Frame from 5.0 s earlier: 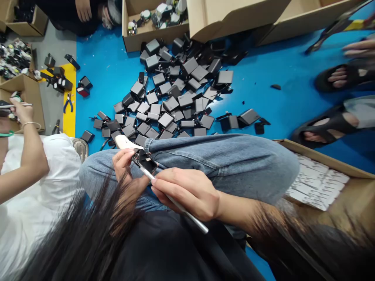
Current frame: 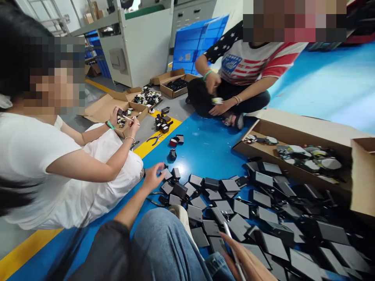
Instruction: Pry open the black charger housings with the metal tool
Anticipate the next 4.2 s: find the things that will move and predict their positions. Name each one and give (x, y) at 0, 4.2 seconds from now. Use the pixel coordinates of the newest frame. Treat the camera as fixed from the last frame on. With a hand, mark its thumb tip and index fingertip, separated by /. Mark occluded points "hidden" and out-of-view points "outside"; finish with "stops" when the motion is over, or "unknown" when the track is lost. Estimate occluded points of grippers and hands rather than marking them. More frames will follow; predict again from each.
right hand: (227, 253)/(220, 230) outside

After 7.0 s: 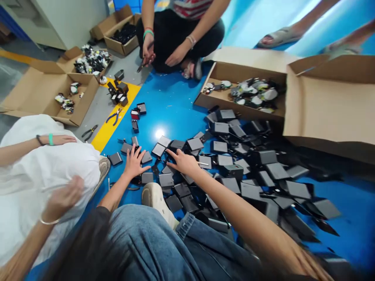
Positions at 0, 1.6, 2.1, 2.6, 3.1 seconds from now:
left hand: (149, 165)/(145, 151) (131, 197)/(131, 182) (157, 190)/(167, 174) (150, 187)/(155, 176) (163, 193)/(167, 179)
right hand: (168, 162)/(168, 149) (226, 220)/(219, 203) (178, 207)/(179, 196) (212, 203)/(208, 183) (245, 216)/(241, 199)

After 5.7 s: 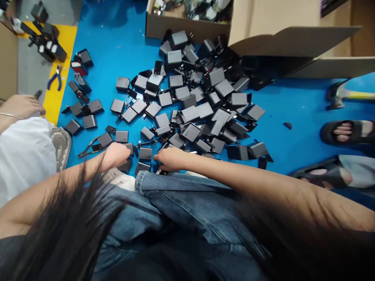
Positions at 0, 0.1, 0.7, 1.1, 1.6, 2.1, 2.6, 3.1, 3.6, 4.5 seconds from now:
black charger housing with loose cap: (124, 165) (127, 164) (139, 158) (140, 153) (134, 151) (111, 146) (93, 155) (95, 162) stops
black charger with exposed white insides: hidden (160, 167) (160, 167) (160, 167) (159, 166) (155, 164) (153, 165) (155, 165) (142, 167) hidden
left hand: (126, 162)/(126, 159) (136, 167)/(139, 164) (134, 162)/(142, 152) (135, 160)/(141, 147) (136, 159)/(138, 146) (112, 157)/(111, 142) (97, 162)/(92, 153) (100, 165)/(95, 157) (107, 188)/(107, 158) unknown
right hand: (163, 166)/(157, 161) (169, 173)/(162, 163) (169, 171)/(162, 164) (167, 169)/(161, 162) (164, 169)/(159, 160) (160, 167)/(157, 159) (161, 170)/(156, 157) (160, 168)/(155, 161) (150, 180)/(146, 171) (182, 213)/(173, 200)

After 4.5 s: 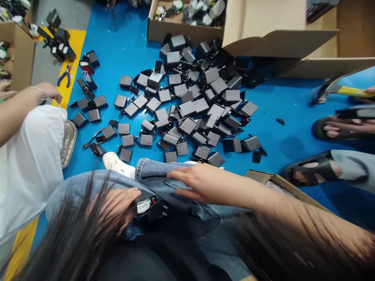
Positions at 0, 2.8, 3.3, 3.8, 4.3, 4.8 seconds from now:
black charger with exposed white insides: hidden hidden (138, 192) (137, 189) (136, 187) (144, 178)
right hand: (176, 191)/(169, 181) (156, 198)/(145, 178) (155, 189)/(146, 180) (163, 158)/(157, 158) (147, 200)/(139, 181) (144, 186)/(142, 175)

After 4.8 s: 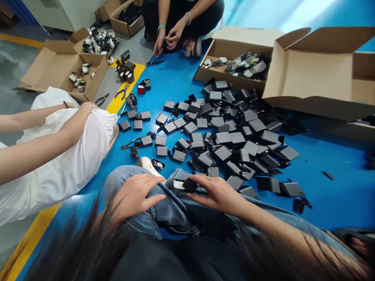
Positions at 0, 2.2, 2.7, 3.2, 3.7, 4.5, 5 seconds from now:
black charger with exposed white insides: (183, 185) (180, 164) (168, 169) (168, 169) hidden hidden hidden
right hand: (187, 191)/(184, 182) (185, 167)/(188, 164) (190, 192)/(190, 188) (222, 162)/(220, 157) (208, 165)/(202, 157) (219, 169)/(209, 149) (220, 157)/(217, 156)

